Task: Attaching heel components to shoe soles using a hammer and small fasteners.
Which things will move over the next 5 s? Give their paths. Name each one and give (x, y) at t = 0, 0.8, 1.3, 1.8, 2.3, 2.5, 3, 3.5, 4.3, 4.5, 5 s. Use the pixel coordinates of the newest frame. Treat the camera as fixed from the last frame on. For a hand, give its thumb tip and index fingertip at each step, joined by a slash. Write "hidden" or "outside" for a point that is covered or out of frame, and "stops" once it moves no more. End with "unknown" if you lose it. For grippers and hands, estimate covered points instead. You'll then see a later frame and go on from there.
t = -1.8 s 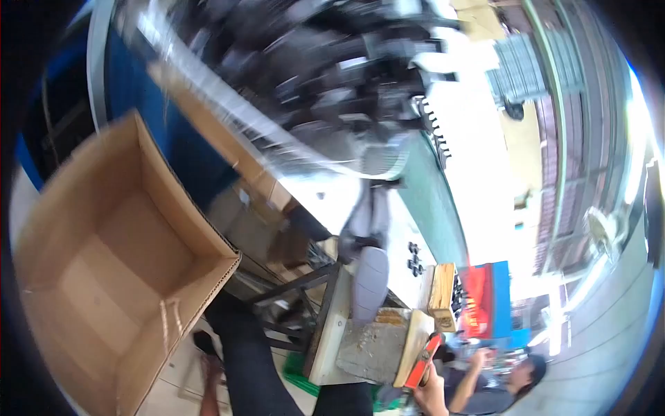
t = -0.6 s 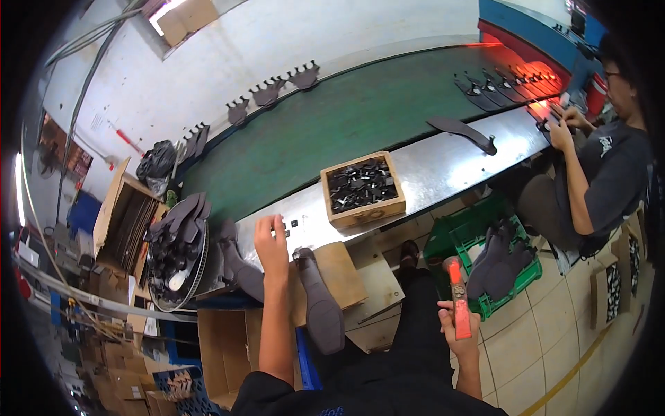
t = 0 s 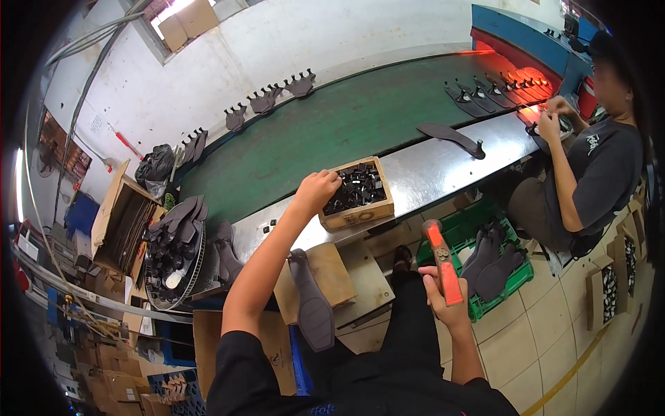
red-headed hammer with wooden handle: (443, 260) (433, 253) (411, 380) (378, 356) (390, 327) (392, 317) (371, 263) (291, 250) (297, 245) (289, 257) (285, 266)
dark gray heeled shoe sole: (312, 302) (312, 302) (312, 302) (312, 302) (312, 302) (312, 302) (312, 302) (333, 309) (336, 308) (334, 310) (334, 313)
small black heel tip with metal pin: hidden hidden (356, 407) (340, 391) (343, 371) (348, 361) (342, 298) (326, 283) (304, 263) hidden hidden
left hand: (333, 187)/(337, 183) (340, 269)/(339, 266) (355, 410)/(344, 412) (339, 393)/(328, 383) (352, 383)/(339, 368) (357, 370)/(342, 359) (306, 282)/(282, 263) (308, 271)/(303, 262) (310, 272)/(306, 263) (310, 271)/(303, 265) (308, 273)/(300, 266)
right hand: (424, 278)/(422, 271) (397, 291)/(388, 275) (360, 413)/(357, 401) (347, 395)/(345, 384) (350, 380)/(348, 365) (350, 368)/(348, 353) (348, 302)/(345, 294) (302, 267)/(305, 260) (309, 263)/(308, 257) (306, 269)/(303, 261) (309, 273)/(305, 265)

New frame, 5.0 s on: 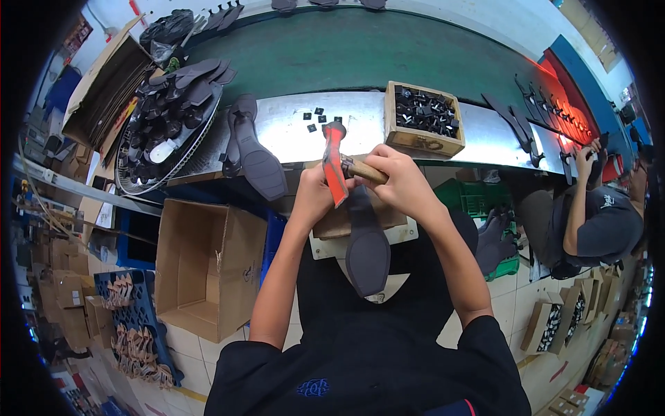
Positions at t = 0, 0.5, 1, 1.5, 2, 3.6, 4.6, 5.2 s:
red-headed hammer with wooden handle: (338, 164) (391, 162) (368, 168) (402, 156) (396, 133) (470, 220) (364, 188) (358, 195)
dark gray heeled shoe sole: (366, 237) (363, 235) (364, 235) (364, 236) (340, 234) hidden (362, 308) (353, 336)
small black heel tip with metal pin: hidden hidden hidden (351, 179) hidden hidden hidden (313, 284)
left hand: (356, 182)/(348, 170) (354, 179)/(355, 169) (355, 184)/(350, 163) (360, 199)/(315, 141) (338, 186)/(338, 166) (379, 170)/(363, 150) (343, 265)/(354, 269) (345, 285)/(348, 294)
right hand: (367, 182)/(365, 171) (397, 221)/(402, 173) (385, 212)/(383, 170) (411, 210)/(415, 168) (403, 187)/(408, 144) (455, 236)/(456, 217) (390, 195)/(374, 181) (521, 399)/(518, 392)

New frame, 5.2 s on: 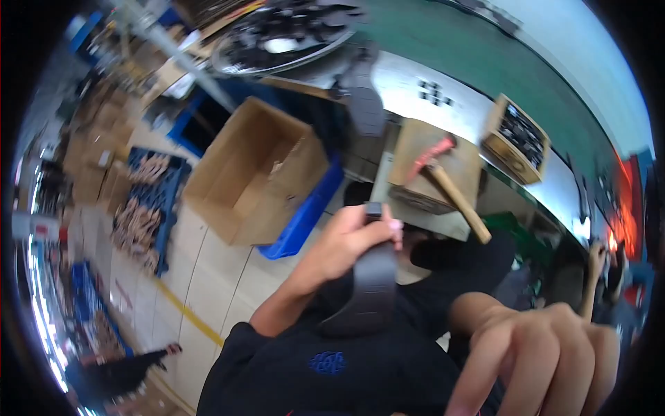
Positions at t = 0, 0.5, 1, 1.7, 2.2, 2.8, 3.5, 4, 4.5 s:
dark gray heeled shoe sole: (372, 283) (388, 290) (425, 334) (426, 358) (413, 352) (409, 363) (521, 315) hidden hidden
dark gray heeled shoe sole: (586, 204) (586, 204) (586, 204) (586, 204) (586, 204) (586, 204) (586, 204) (572, 189) hidden
small black heel tip with metal pin: (373, 209) (409, 217) (469, 279) (472, 311) (467, 305) (472, 328) hidden hidden hidden
left hand: (401, 225)/(397, 237) (430, 237)/(422, 250) (474, 302)/(464, 314) (470, 332)/(462, 339) (464, 328)/(455, 340) (462, 343)/(488, 327) (481, 315)/(493, 303) (458, 284)/(471, 277) (516, 278)/(541, 208)
right hand: (563, 358)/(564, 347) (520, 230)/(520, 196) (497, 275)/(451, 273) (515, 302)/(459, 315) (501, 301)/(452, 307) (471, 335)/(480, 309) (552, 316)/(557, 310) (577, 211)/(579, 216) (576, 234)/(585, 225)

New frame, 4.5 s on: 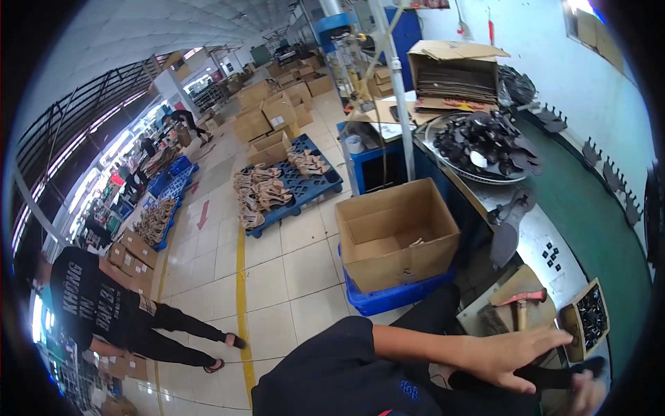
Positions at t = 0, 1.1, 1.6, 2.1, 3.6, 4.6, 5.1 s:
red-headed hammer with wooden handle: (522, 303) (553, 327) (545, 382) (556, 350) outside (571, 364) (574, 326)
dark gray heeled shoe sole: hidden (477, 313) (487, 280) (498, 296) (526, 319) stops
small black heel tip with metal pin: hidden hidden hidden hidden hidden (547, 336) (549, 313)
square tan work block: (522, 300) (522, 300) (522, 300) (524, 318) (528, 308) stops
left hand: (527, 387)/(567, 339) (504, 295)/(506, 287) (510, 237)/(520, 247) (522, 253)/(532, 262) (594, 313)/(595, 314) (537, 333)/(546, 321) (543, 297)/(551, 272)
right hand: (584, 372)/(593, 367) (524, 368)/(532, 361) (524, 377)/(514, 389) (526, 354)/(530, 351) outside (547, 343)/(552, 332) (546, 320)/(554, 315)

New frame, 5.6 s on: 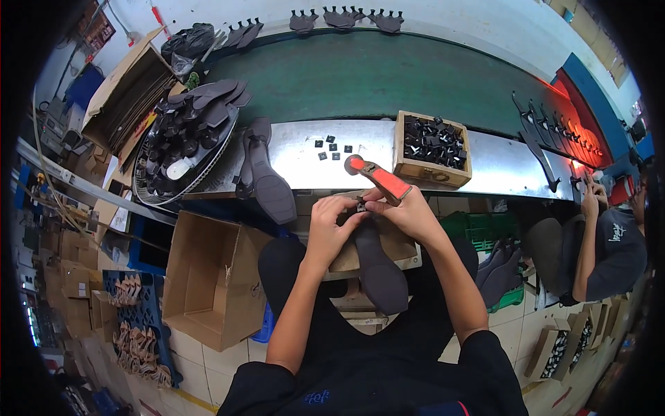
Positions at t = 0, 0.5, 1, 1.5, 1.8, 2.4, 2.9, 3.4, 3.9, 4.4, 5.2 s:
red-headed hammer with wooden handle: (382, 181) (355, 205) (396, 198) (377, 212) (385, 218) (448, 197) (360, 236) stops
dark gray heeled shoe sole: (376, 260) (377, 270) (376, 266) (376, 269) (379, 274) (350, 292) (320, 401) (341, 395) (360, 389) (391, 384) (438, 385)
small black heel tip with metal pin: (362, 204) (362, 206) (362, 207) hidden hidden hidden hidden hidden (388, 338) (405, 347) (473, 341)
left hand: (363, 216)/(353, 205) (362, 217)/(357, 203) (364, 215)/(365, 204) (366, 220)/(361, 195) (371, 235)/(333, 180) (388, 239)/(384, 230) (382, 308)/(388, 302) (388, 331)/(398, 329) (388, 355)/(399, 366) (402, 366)/(401, 363) (470, 352)/(468, 369)
right hand: (370, 205)/(368, 197) (372, 216)/(372, 206) (402, 241)/(403, 203) (390, 247)/(392, 213) (395, 252)/(398, 222) (447, 221)/(451, 192) (394, 222)/(379, 207) (403, 256)/(400, 269) (400, 352)/(380, 330) (405, 359)/(388, 333) (480, 346)/(463, 331)

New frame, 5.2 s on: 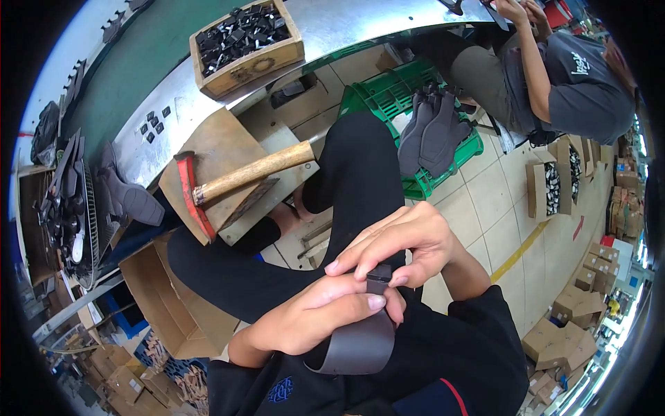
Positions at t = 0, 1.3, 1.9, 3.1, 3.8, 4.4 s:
red-headed hammer with wooden handle: (199, 196) (181, 167) (190, 79) (199, 195) stops
dark gray heeled shoe sole: (361, 341) (271, 183) (257, 193) (454, 147) (429, 141) (429, 141)
small black heel tip with metal pin: (379, 274) (200, 157) (197, 174) hidden hidden hidden
left hand: (377, 294)/(396, 311) (211, 174)/(194, 153) (207, 194)/(201, 173) outside unknown
right hand: (390, 281)/(356, 263) (281, 212)/(279, 194) (281, 187)/(279, 171) (466, 133)/(459, 117) (429, 16)/(441, 18) outside

